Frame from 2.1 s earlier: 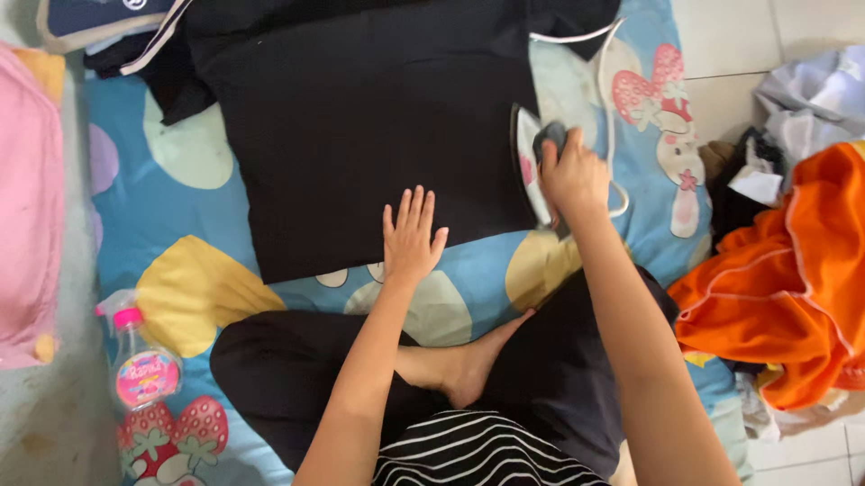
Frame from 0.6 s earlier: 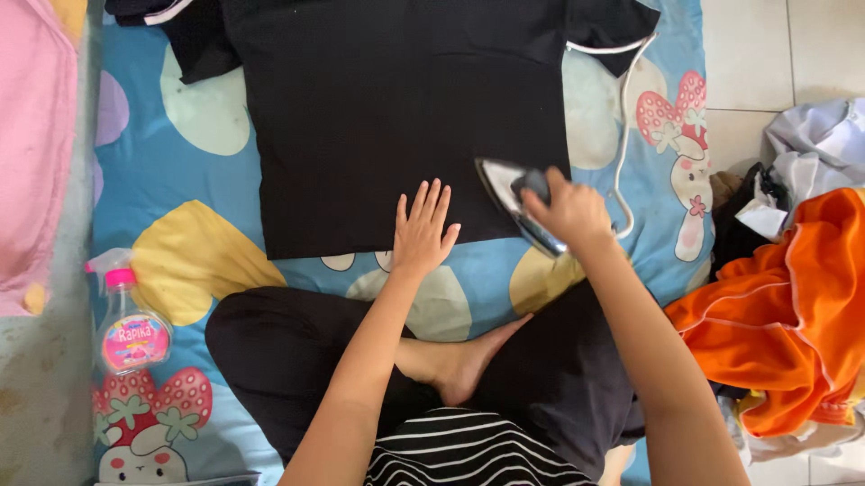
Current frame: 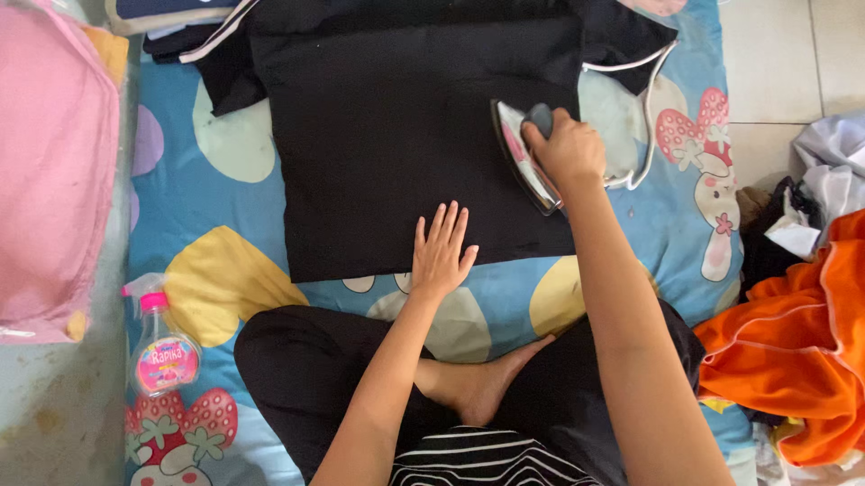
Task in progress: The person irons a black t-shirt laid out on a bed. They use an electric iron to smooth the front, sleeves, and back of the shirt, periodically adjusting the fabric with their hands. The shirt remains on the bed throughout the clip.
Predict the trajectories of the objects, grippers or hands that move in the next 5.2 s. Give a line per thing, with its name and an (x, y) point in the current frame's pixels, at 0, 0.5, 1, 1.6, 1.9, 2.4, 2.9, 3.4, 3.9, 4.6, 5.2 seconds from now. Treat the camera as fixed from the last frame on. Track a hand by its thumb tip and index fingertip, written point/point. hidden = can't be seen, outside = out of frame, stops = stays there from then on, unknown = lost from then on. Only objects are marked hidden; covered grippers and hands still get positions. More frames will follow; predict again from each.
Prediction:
electric iron with grey handle: (530, 154) (519, 216) (501, 157) (484, 157) (456, 135) (440, 138) (454, 186) (450, 182) (520, 124) (528, 176) (514, 220)
left hand: (475, 248)/(463, 208) (478, 247)/(459, 207) (473, 245)/(453, 203) (389, 202)/(363, 167) (393, 198)/(364, 162) (392, 197)/(363, 161) (386, 191)/(358, 158) (390, 194)/(367, 161) (395, 203)/(383, 168) (400, 205)/(389, 173) (416, 224)/(404, 185)
right hand: (524, 126)/(556, 129) (515, 210)/(548, 202) (491, 139)/(523, 133) (471, 130)/(508, 135) (442, 120)/(471, 110) (426, 132)/(453, 116) (443, 191)/(470, 166) (436, 188)/(468, 165) (510, 103)/(549, 102) (519, 169)/(558, 163) (503, 233)/(525, 208)

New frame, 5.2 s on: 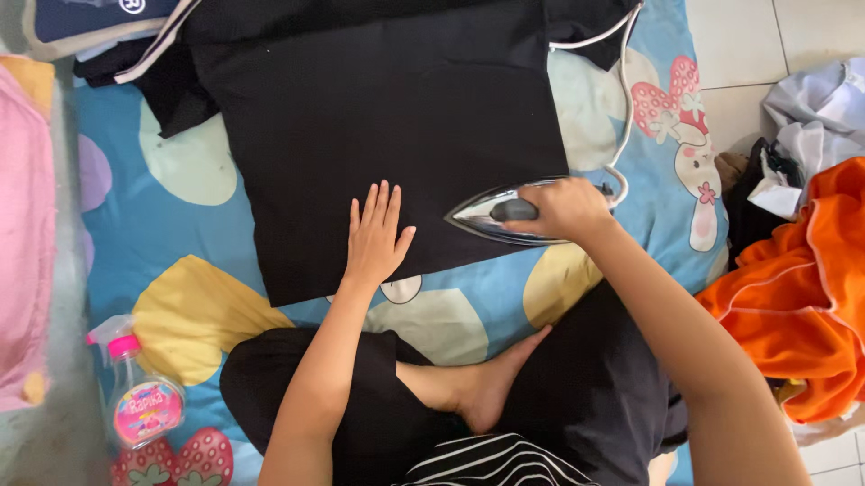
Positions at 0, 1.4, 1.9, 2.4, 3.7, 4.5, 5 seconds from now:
electric iron with grey handle: (514, 213) (491, 233) (460, 174) (446, 220) (419, 132) (390, 133) (362, 164)
left hand: (411, 227)/(393, 188) (383, 252)/(367, 214) (380, 251)/(358, 212) (376, 240)/(348, 205) (296, 190)/(266, 172) (287, 185)/(286, 187) (283, 183)/(285, 191)
right hand: (504, 228)/(522, 199) (479, 241)/(500, 210) (442, 151)/(478, 142) (448, 214)/(465, 194) (405, 99)/(432, 89) (375, 104)/(400, 88) (352, 150)/(370, 128)

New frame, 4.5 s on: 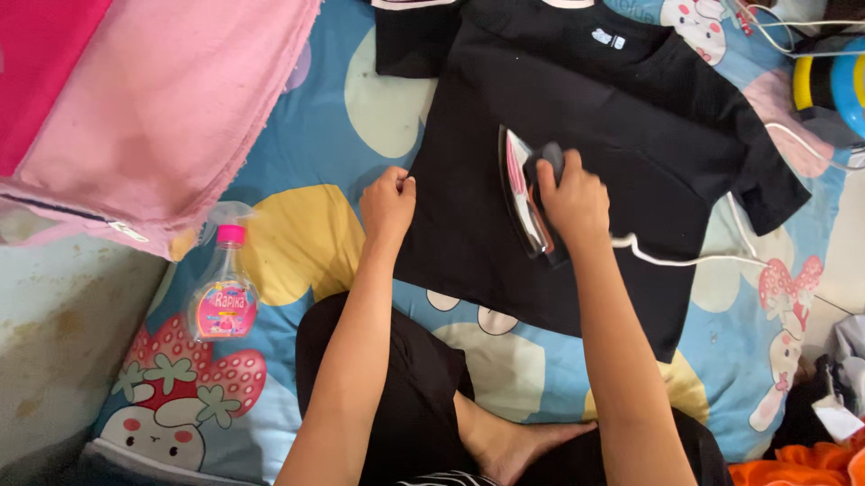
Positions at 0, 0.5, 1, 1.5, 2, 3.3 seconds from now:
electric iron with grey handle: (532, 190) (500, 203) (474, 177) (467, 141) (462, 159) (519, 181)
right hand: (540, 162)/(563, 160) (503, 189)/(523, 178) (472, 158)/(493, 147) (466, 108)/(493, 105) (461, 133)/(488, 128) (518, 167)/(543, 159)

